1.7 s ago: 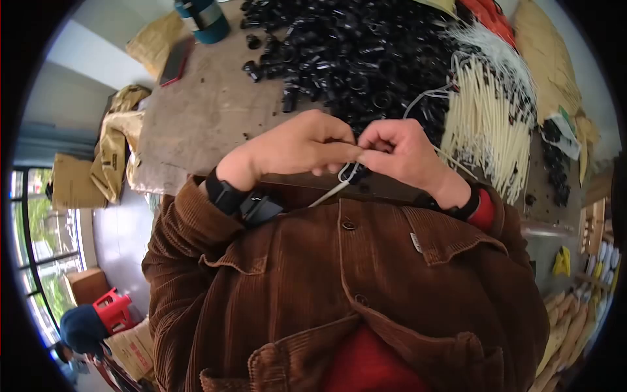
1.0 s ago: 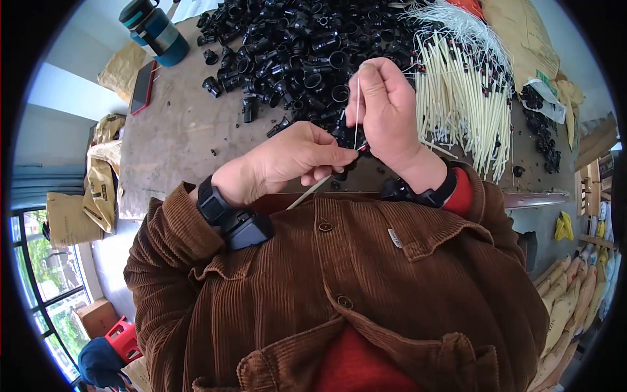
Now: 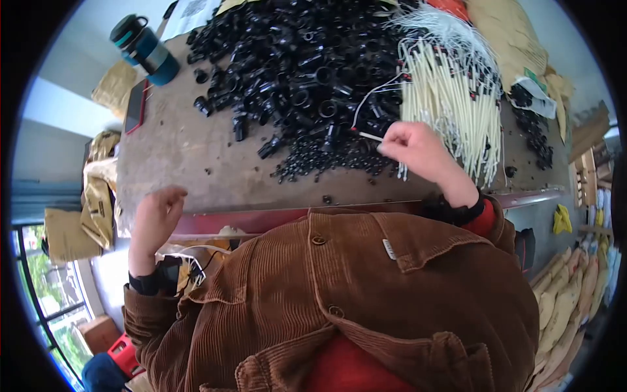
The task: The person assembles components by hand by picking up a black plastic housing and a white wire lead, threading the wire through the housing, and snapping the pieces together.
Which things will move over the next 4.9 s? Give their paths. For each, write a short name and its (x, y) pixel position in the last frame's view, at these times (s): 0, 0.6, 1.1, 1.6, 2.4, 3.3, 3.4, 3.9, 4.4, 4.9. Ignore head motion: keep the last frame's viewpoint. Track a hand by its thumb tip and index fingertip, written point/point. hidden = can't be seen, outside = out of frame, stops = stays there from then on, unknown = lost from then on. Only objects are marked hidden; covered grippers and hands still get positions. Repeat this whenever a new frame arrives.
white wire lead: (377, 139) (399, 149) (397, 148) (363, 118) (355, 125) (320, 105) (290, 134) (315, 149) (325, 160) (318, 168)
black plastic housing: (240, 127) (240, 125) (226, 122) (281, 149) (311, 147) (278, 118) (291, 130) (304, 159) (299, 167) (296, 169)
left hand: (180, 204)/(182, 195) (233, 133)/(241, 115) (231, 131)/(225, 121) (284, 161)/(284, 136) (310, 161)/(318, 137) (279, 124)/(281, 109) (295, 135)/(300, 122) (311, 148)/(318, 153) (308, 181)/(311, 160) (302, 185)/(305, 166)
right hand: (378, 154)/(384, 156) (411, 34)/(413, 41) (409, 141)/(414, 132) (374, 104)/(371, 107) (338, 129)/(338, 139) (374, 120)/(358, 127) (359, 112)/(343, 116) (329, 158)/(329, 154) (336, 153)/(337, 148) (327, 170)/(329, 166)

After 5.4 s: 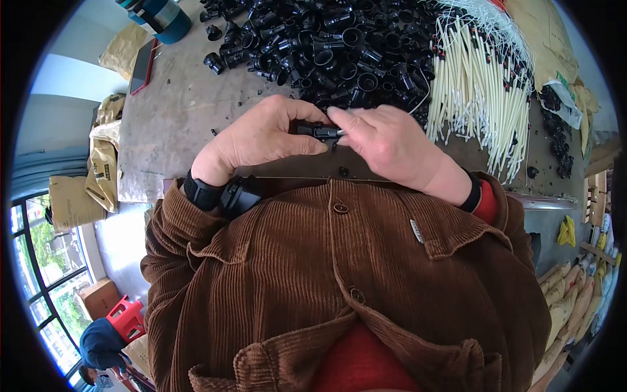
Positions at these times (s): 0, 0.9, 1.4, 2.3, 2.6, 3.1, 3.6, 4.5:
white wire lead: (336, 133) (330, 130) (339, 140) (326, 164) (294, 161) (304, 158) (298, 159) (302, 164)
black plastic housing: (315, 132) (319, 129) (332, 143) (339, 152) (342, 156) (358, 135) (342, 143) (358, 152)
left hand: (321, 151)/(328, 129) (324, 141)/(330, 119) (314, 144)/(324, 134) (320, 153)/(321, 161) (303, 118)/(305, 122) (287, 138)/(285, 128) (340, 131)/(338, 123) (271, 141)/(274, 134)
right hand: (348, 134)/(338, 110) (346, 135)/(335, 103) (340, 145)/(328, 120) (343, 163)/(339, 164) (359, 146)/(351, 147) (366, 112)/(362, 110) (348, 124)/(346, 125) (363, 132)/(366, 137)

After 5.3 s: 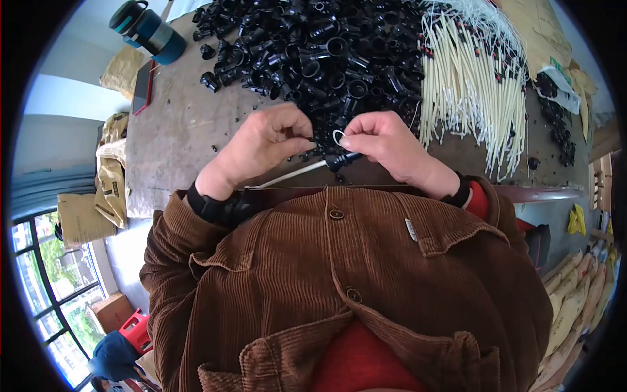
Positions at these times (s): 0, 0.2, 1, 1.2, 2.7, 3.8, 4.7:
white wire lead: (296, 173) (295, 173) (293, 170) (311, 156) (306, 128) (341, 164) hidden
left hand: (308, 149)/(307, 138) (329, 146)/(333, 138) (330, 141)/(336, 131) (330, 129)/(339, 109) (278, 144)/(268, 148) (320, 158)/(309, 162) (176, 241)/(170, 231)
right hand: (344, 140)/(344, 144) (343, 136)/(338, 136) (346, 140)/(343, 136) (346, 140)/(344, 135) (344, 104)/(348, 101) (339, 175)/(331, 156) (435, 87)/(443, 91)

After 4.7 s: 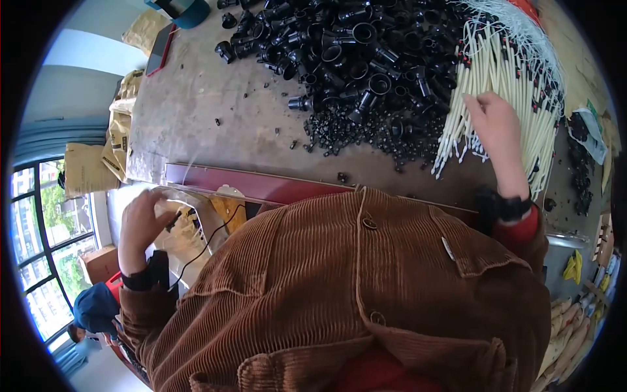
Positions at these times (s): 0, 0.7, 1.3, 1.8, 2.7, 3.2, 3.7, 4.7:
white wire lead: hidden hidden (477, 96) (432, 96) (379, 126) (385, 104) (370, 98) (362, 143)
black plastic housing: (300, 103) (294, 102) (287, 158) (329, 124) (343, 125) (341, 102) (322, 119) (330, 136)
left hand: (166, 211)/(161, 201) (299, 111)/(299, 97) (292, 150)/(300, 149) (321, 136)/(326, 113) (345, 146)/(367, 118) (337, 116)/(344, 91) (341, 139)/(343, 135) (338, 162)/(347, 131)
right hand: (467, 100)/(475, 106) (487, 124)/(486, 133) (476, 61)/(478, 73) (415, 103)/(413, 101) (365, 148)/(362, 131) (400, 95)/(390, 105) (368, 118)/(374, 122) (384, 143)/(386, 142)

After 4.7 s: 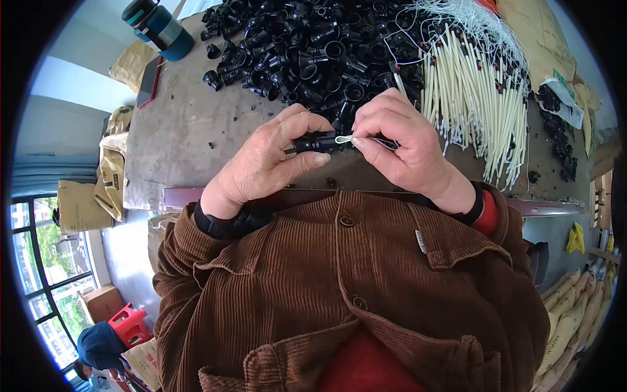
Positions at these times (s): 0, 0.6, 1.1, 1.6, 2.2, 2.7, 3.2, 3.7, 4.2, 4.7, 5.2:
white wire lead: (343, 139) (338, 145) (343, 149) (344, 143) (317, 192) (318, 192) (314, 194) (316, 191) (312, 183) (318, 192) (299, 191)
black plastic housing: (315, 143) (320, 147) (336, 152) (339, 163) (350, 175) (355, 173) (350, 176) (348, 173) (346, 158) (352, 167) (330, 161)
left hand: (325, 159)/(329, 132) (325, 163)/(333, 135) (321, 158)/(330, 138) (333, 144)/(332, 139) (299, 161)/(299, 153) (291, 139)/(298, 128) (287, 143)/(287, 134) (305, 137)/(317, 127) (346, 132)/(355, 105) (348, 137)/(339, 139) (319, 153)/(309, 162)
right hand: (361, 136)/(363, 133) (354, 148)/(357, 144) (347, 156)/(339, 102) (349, 153)/(342, 143) (352, 155)/(354, 157) (354, 153)/(357, 157) (346, 157)/(351, 161) (344, 154)/(347, 156) (348, 141)/(344, 138) (356, 145)/(356, 142) (386, 155)/(385, 147)

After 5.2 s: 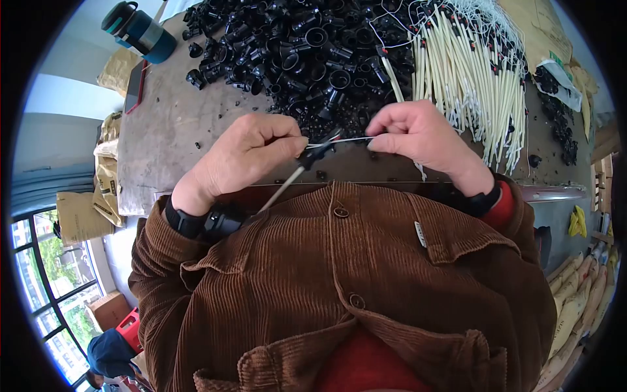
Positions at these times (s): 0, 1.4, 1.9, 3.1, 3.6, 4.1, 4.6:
white wire lead: (395, 84) (402, 111) hidden hidden hidden hidden hidden
white wire lead: hidden hidden (435, 81) (409, 89) (367, 82) (376, 76) (368, 83)
black plastic housing: (333, 101) (333, 101) (339, 83) (304, 181) (282, 104) (286, 111) (289, 110)
left hand: (302, 146)/(293, 156) (146, 208)/(139, 203) (337, 105)/(339, 85) (301, 195)/(313, 185) (267, 89)/(277, 89) (272, 98)/(280, 103) (275, 100)/(278, 102)
right hand: (376, 143)/(375, 136) (393, 120)/(402, 125) (428, 56)/(433, 66) (432, 75)/(420, 68) (377, 74)/(368, 68) (395, 67)/(386, 60) (374, 76)/(367, 74)

